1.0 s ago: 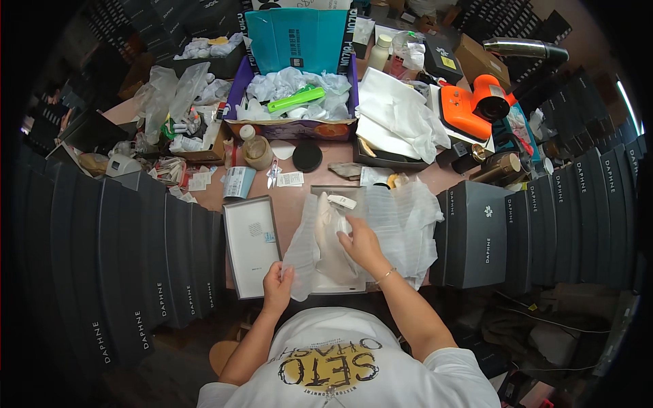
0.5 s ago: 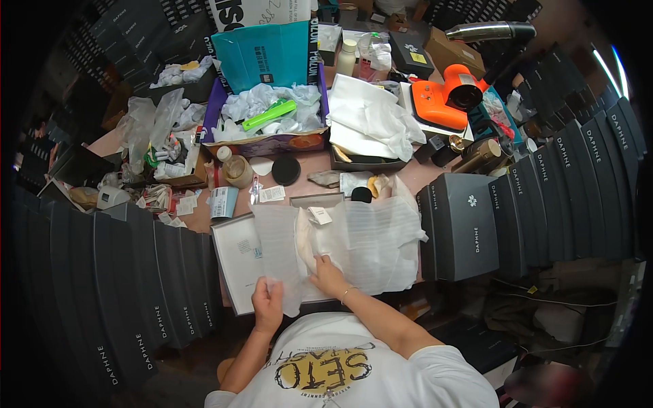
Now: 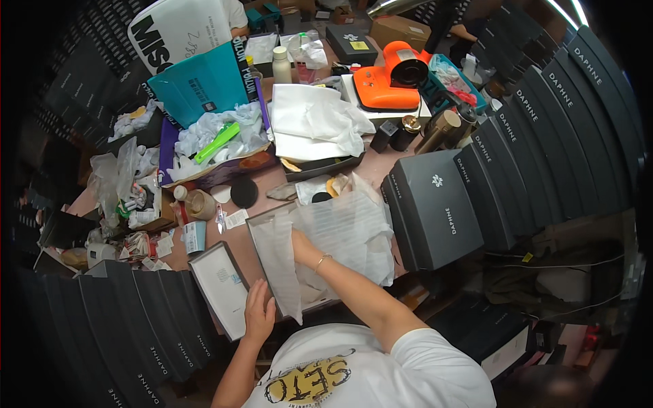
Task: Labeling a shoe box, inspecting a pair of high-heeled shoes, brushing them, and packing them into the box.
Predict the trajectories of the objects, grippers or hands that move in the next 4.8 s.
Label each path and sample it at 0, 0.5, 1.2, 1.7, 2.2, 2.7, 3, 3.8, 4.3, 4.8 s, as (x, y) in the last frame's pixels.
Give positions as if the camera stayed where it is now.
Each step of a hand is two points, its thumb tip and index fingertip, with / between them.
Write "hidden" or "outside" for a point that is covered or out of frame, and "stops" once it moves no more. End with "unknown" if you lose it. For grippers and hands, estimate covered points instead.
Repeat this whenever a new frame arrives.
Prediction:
cream high-heeled shoe in white sleeve: (369, 217) (369, 217) (378, 224) (309, 283) (293, 240) (301, 252) (301, 252) hidden hidden hidden
translucent striped wrapping paper: (324, 245) (326, 243) (313, 246) (321, 238) (321, 238) (321, 238) (337, 235) (294, 259) (302, 253) (288, 249)
left hand: (275, 298)/(268, 284) (304, 278)/(292, 261) (331, 229)/(346, 235) (283, 268)/(276, 243) (306, 258)/(296, 251) (239, 285)/(232, 268) (232, 272)/(230, 269) (311, 293)/(286, 277) (306, 284)/(288, 277) (262, 309)/(257, 308)
right hand: (287, 245)/(285, 236) (374, 275)/(378, 245) (386, 207)/(377, 200) (337, 308)/(331, 275) (305, 272)/(302, 244) (332, 294)/(329, 285) (359, 291)/(356, 287) (284, 262)/(271, 247) (275, 259)/(270, 244) (280, 274)/(266, 259)

